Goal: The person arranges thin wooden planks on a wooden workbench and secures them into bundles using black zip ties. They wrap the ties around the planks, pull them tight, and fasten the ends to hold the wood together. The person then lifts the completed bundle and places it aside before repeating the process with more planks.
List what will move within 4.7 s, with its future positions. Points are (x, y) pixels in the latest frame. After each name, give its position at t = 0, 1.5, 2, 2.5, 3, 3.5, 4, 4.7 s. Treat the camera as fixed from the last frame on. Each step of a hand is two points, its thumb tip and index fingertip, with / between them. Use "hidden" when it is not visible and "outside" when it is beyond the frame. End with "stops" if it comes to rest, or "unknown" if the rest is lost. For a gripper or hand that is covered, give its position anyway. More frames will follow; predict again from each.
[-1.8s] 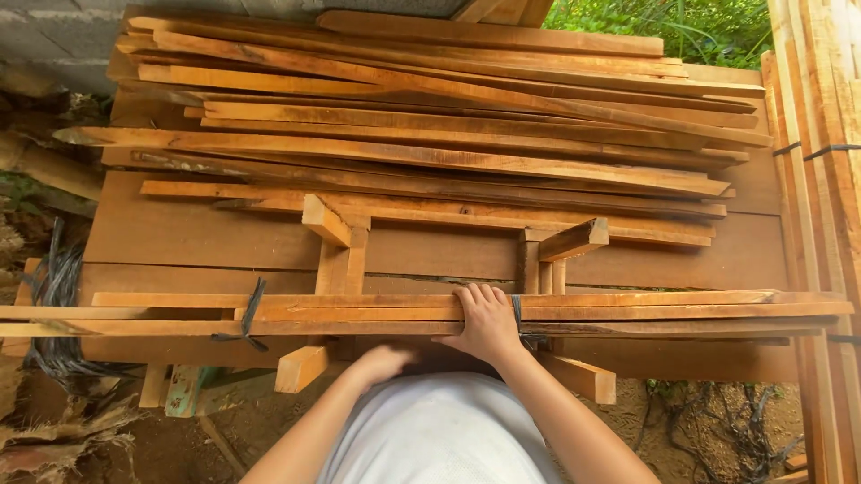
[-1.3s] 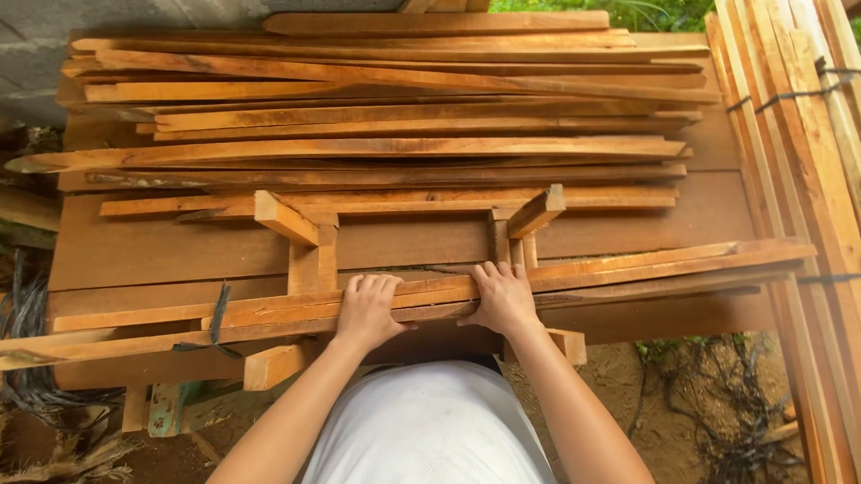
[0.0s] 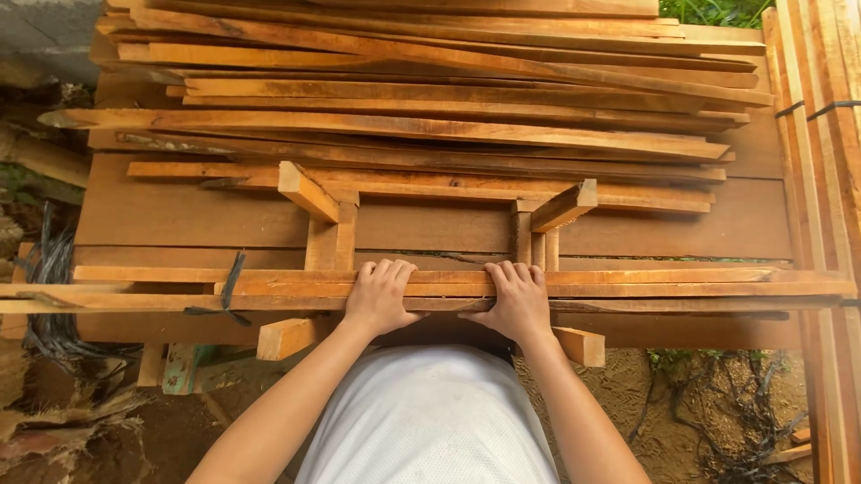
tied bundle of wooden planks: (424, 290) (427, 289) (424, 283) (411, 288) (405, 256) (406, 254) (420, 253) (430, 258)
left hand: (416, 315)/(412, 269) (401, 313)/(394, 267) (409, 302)/(397, 320) (422, 274)/(443, 298) (418, 270)/(431, 276) (421, 256)/(419, 282) (456, 308)/(453, 311) (462, 302)/(459, 242)
right hand: (469, 317)/(487, 268) (451, 320)/(473, 268) (437, 256)/(461, 265) (422, 255)/(443, 281) (415, 229)/(455, 232) (420, 232)/(445, 232) (454, 234)/(471, 215) (464, 238)/(480, 220)

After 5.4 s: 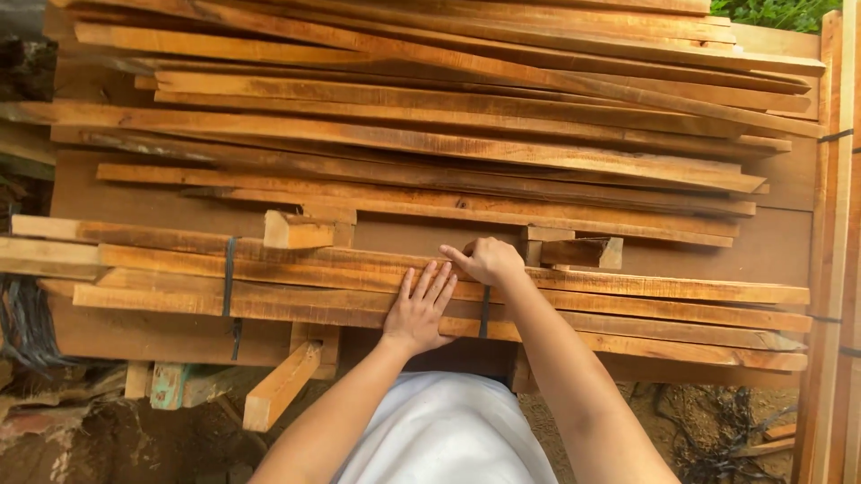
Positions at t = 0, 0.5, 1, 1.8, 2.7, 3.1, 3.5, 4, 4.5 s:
tied bundle of wooden planks: (410, 292) (412, 299) (407, 307) (401, 334) (416, 339) (413, 339) (413, 339) (418, 342) (408, 324)
left hand: (452, 337)/(455, 275) (463, 347)/(458, 285) (398, 350)/(399, 348) (392, 329)/(400, 328) (432, 358)/(427, 315) (430, 358)/(427, 318) (430, 358)/(427, 318) (430, 361)/(428, 314) (360, 355)/(373, 353)
right hand: (443, 249)/(468, 268) (457, 261)/(456, 265) (436, 279)/(468, 275) (440, 375)/(457, 332) (468, 364)/(499, 325) (466, 365)/(498, 329) (468, 365)/(500, 328) (468, 355)/(487, 312) (462, 303)/(469, 299)

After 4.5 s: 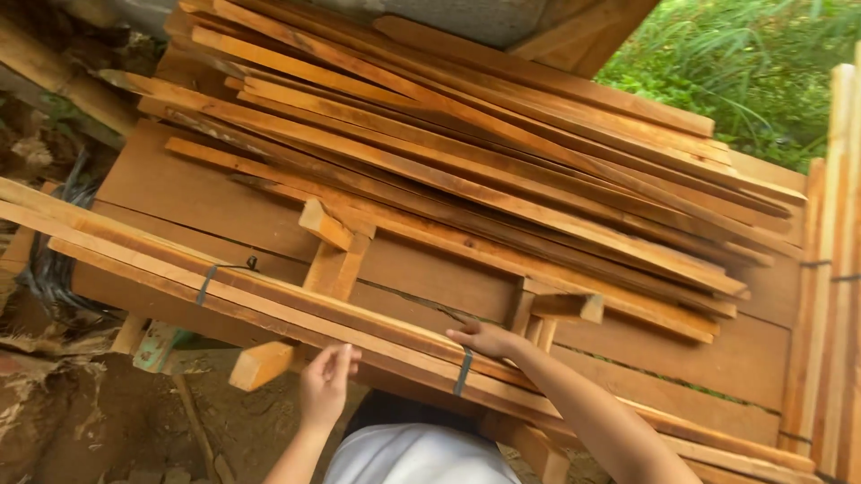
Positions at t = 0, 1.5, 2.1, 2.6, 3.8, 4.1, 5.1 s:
tied bundle of wooden planks: (396, 346) (370, 356) outside outside outside outside outside
left hand: (347, 352)/(359, 355) (304, 361)/(340, 347) (504, 471)/(521, 443) outside outside outside outside
right hand: (450, 334)/(457, 337) (457, 341)/(499, 329) outside outside outside outside outside

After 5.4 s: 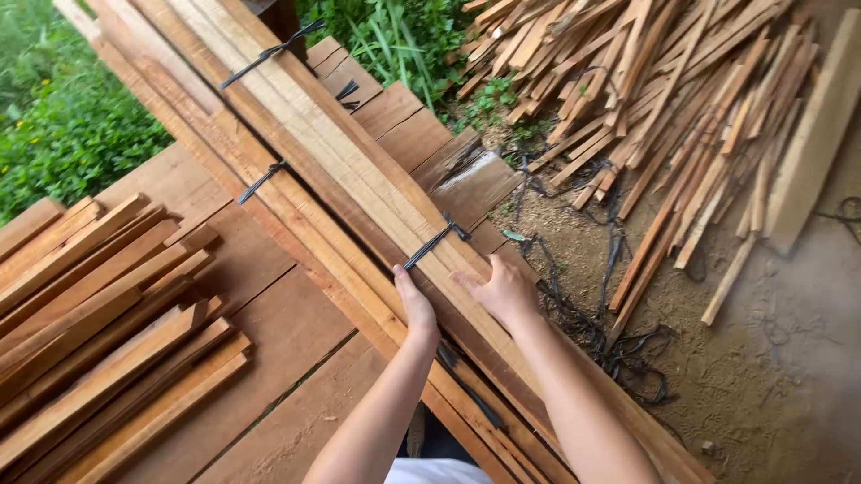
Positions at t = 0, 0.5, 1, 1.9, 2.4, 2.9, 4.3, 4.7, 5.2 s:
tied bundle of wooden planks: (394, 199) (393, 198) (386, 199) (387, 196) (395, 194) (126, 88) stops
left hand: (397, 261)/(400, 269) (398, 267)/(389, 278) (388, 252)/(392, 281) (394, 236)/(385, 255) (417, 367)/(400, 331) (380, 438)/(364, 402) outside outside outside
right hand: (455, 276)/(488, 262) (451, 268)/(486, 257) (445, 232)/(460, 251) (435, 227)/(465, 219) (444, 347)/(467, 295) (390, 424)/(409, 381) outside outside outside

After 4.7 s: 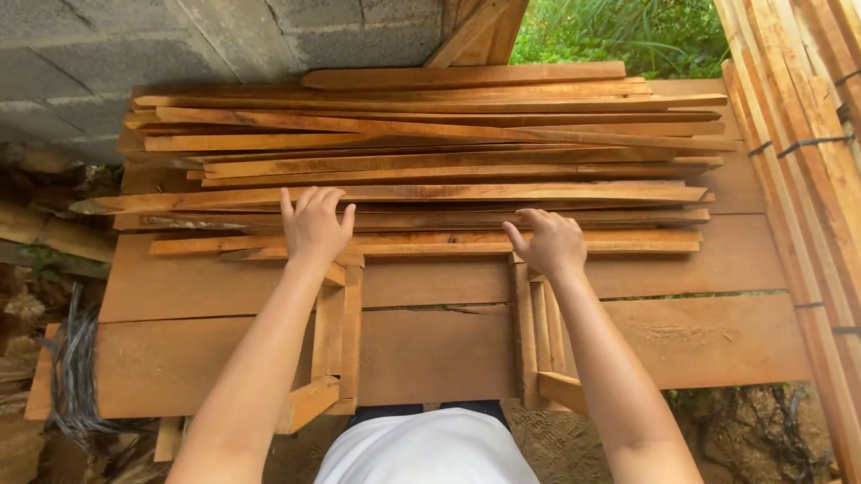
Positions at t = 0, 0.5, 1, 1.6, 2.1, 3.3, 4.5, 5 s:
thin wooden plank with pointed tip: (400, 194) (400, 194) (399, 211) (411, 196) (434, 280) (421, 337) (418, 366) (416, 362)
left hand: (351, 207)/(342, 194) (354, 208)/(348, 200) (394, 206)/(376, 180) (384, 195)/(381, 175) (401, 299)/(398, 279) (403, 349)/(399, 331) (405, 379)/(396, 364) (404, 375)/(401, 358)
right hand: (511, 229)/(522, 217) (504, 226)/(519, 215) (443, 208)/(458, 183) (476, 195)/(479, 173) (505, 305)/(512, 282) (451, 335)/(467, 328) (455, 378)/(472, 360) (450, 374)/(461, 356)

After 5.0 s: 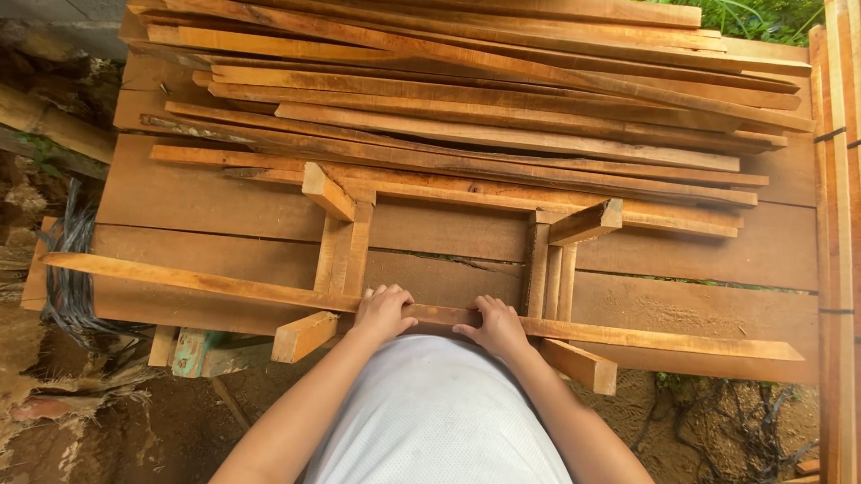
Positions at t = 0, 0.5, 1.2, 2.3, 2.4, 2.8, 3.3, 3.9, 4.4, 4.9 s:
thin wooden plank with pointed tip: (424, 313) (423, 314) (420, 316) (445, 308) stops
thin wooden plank with blunt ends: (491, 60) (491, 60) (491, 60) (491, 60) (491, 60) (483, 68) (498, 103) (459, 237) (457, 242) (440, 253)
left hand: (411, 324)/(409, 307) (412, 325)/(409, 308) (415, 323)/(408, 303) (433, 309)/(420, 298) (442, 260)/(441, 251) (439, 90)/(434, 57) (428, 115)/(423, 91) (427, 249)/(416, 228) (412, 251)/(412, 232) (415, 267)/(407, 252)
right hand: (459, 330)/(472, 313) (458, 333)/(469, 315) (459, 332)/(472, 312) (435, 295)/(459, 294) (449, 233)/(463, 228) (516, 113)/(530, 81) (526, 143)/(543, 120) (522, 262)/(531, 237) (478, 256)/(482, 236) (444, 261)/(454, 252)

